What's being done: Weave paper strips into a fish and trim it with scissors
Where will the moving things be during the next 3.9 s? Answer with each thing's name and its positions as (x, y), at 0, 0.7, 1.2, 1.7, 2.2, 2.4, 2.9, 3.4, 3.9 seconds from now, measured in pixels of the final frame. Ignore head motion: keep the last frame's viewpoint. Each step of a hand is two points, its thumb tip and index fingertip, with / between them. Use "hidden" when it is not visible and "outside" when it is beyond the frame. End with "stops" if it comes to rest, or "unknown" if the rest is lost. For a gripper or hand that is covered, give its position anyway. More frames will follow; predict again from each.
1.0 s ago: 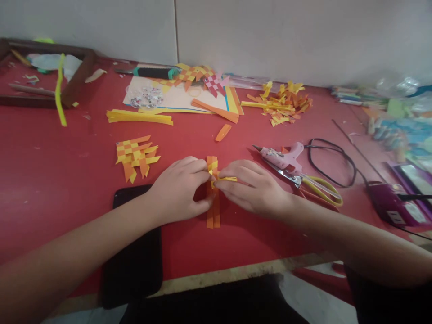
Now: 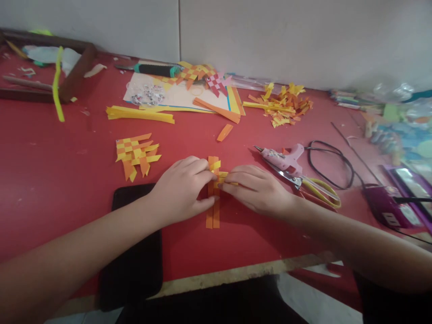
yellow and orange paper strip weave: (216, 185) (217, 185) (217, 182) (218, 182) (218, 182) (217, 181) (216, 188) (221, 206) (223, 207)
folded orange paper strip: (225, 132) (225, 132) (225, 132) (225, 132) (225, 132) (225, 132) (222, 151) (230, 144) (213, 164)
left hand: (214, 193)/(212, 181) (213, 194)/(214, 184) (211, 196)/(216, 188) (210, 197)/(213, 189) (207, 187)/(215, 183) (207, 183)/(203, 165) (221, 180)/(211, 170) (225, 204)/(216, 186) (227, 204)/(220, 186)
right hand: (230, 188)/(222, 189) (234, 196)/(220, 191) (237, 196)/(220, 189) (238, 185)/(226, 182) (229, 176)/(231, 177) (229, 173)/(230, 176) (230, 174)/(226, 169) (226, 193)/(223, 172) (225, 189)/(218, 188)

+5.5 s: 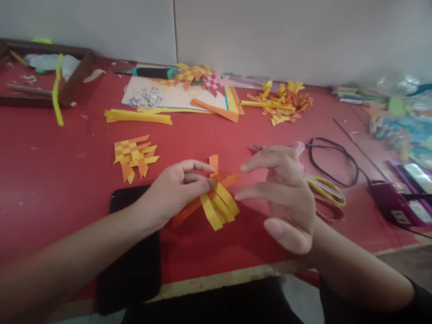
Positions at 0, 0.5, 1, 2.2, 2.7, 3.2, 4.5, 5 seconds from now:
folded orange paper strip: (214, 165) (215, 164) (218, 166) (212, 167) (212, 167) (212, 167) (206, 165) (224, 144)
left hand: (219, 179)/(212, 173) (221, 190)/(210, 182) (219, 184)/(202, 182) (227, 196)/(221, 200) (226, 187)/(224, 196) (225, 188)/(217, 182) (216, 218)/(219, 209) (215, 216)/(220, 207)
right hand: (266, 221)/(239, 203) (241, 165)/(236, 155) (251, 154)/(249, 160) (225, 184)/(237, 192) (223, 186)/(235, 192) (224, 178)/(235, 188) (233, 178)/(211, 172) (236, 163)/(227, 146)

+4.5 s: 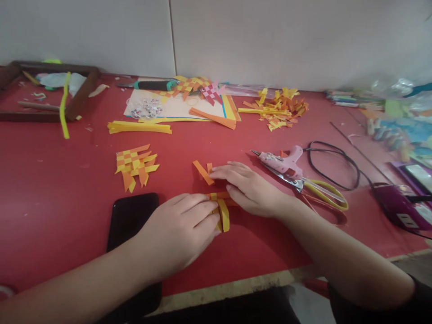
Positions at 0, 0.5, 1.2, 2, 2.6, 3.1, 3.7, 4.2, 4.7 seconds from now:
folded orange paper strip: (205, 172) (222, 151) stops
left hand: (216, 226)/(219, 217) (215, 224)/(219, 215) (215, 223)/(216, 216) (229, 248)/(220, 220) (231, 250)/(221, 220) (228, 245)/(222, 220) (228, 254)/(226, 225) (219, 235)/(212, 222) (225, 240)/(221, 216)
right hand: (232, 185)/(210, 179) (235, 169)/(225, 153) (227, 200)/(220, 202) (226, 200)/(221, 204) (224, 195)/(222, 200) (223, 196)/(224, 194) (224, 198)/(223, 200) stops

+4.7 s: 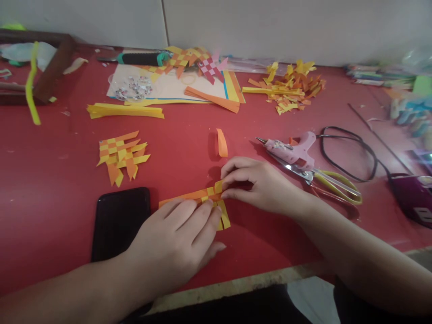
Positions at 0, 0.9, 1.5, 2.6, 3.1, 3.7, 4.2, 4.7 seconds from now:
yellow and orange paper strip weave: (213, 200) (218, 205) stops
folded orange paper strip: (222, 143) (222, 143) (222, 143) (244, 156) (240, 149) stops
left hand: (224, 239)/(219, 212) (227, 246)/(214, 206) (231, 255)/(218, 211) (226, 255)/(219, 206) (226, 257)/(220, 208) (225, 253)/(218, 205) (228, 256)/(217, 206) (233, 263)/(216, 207)
right hand: (223, 191)/(222, 193) (229, 194)/(227, 198) (211, 177)/(210, 172) (265, 98)/(266, 114) (256, 55)/(263, 73) (275, 91)/(274, 67) (244, 220)/(228, 212) (246, 218)/(230, 213)

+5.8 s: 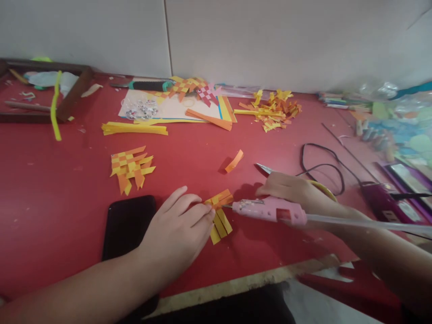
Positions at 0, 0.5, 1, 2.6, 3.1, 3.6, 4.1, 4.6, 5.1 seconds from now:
pink hot glue gun: (270, 212) (263, 213) (263, 213) (262, 204) (286, 157) stops
right hand: (272, 207)/(260, 202) (263, 207)/(255, 204) (263, 208)/(256, 205) (273, 197)/(272, 195) (307, 153)/(291, 144) (238, 198)/(226, 181) (233, 219)/(216, 215) (239, 243)/(217, 215) (238, 222)/(220, 209)

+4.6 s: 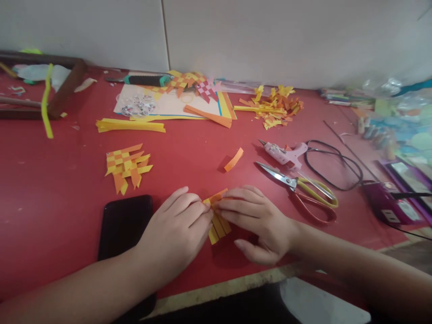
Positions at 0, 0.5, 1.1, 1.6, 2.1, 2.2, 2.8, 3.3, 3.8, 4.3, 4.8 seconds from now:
folded orange paper strip: (234, 160) (234, 160) (232, 169) (219, 169) (213, 169) (211, 169) (211, 175) (203, 180) (204, 182) (206, 184) (208, 185)
left hand: (207, 220)/(211, 217) (207, 220)/(212, 214) (207, 184)/(207, 179) (218, 184)/(213, 170) (215, 186)/(203, 172) (214, 188)/(202, 171) (214, 193)/(209, 191) (210, 195)/(208, 204) (212, 197)/(208, 208) stops
right hand: (237, 243)/(216, 215) (237, 222)/(219, 209) (239, 160)/(220, 164) (240, 174)/(239, 166) (219, 184)/(219, 183) (220, 186)/(217, 186) (222, 190)/(216, 192) (222, 192)/(217, 198) (222, 192)/(220, 198) (224, 194)/(220, 200) (228, 186)/(225, 192)

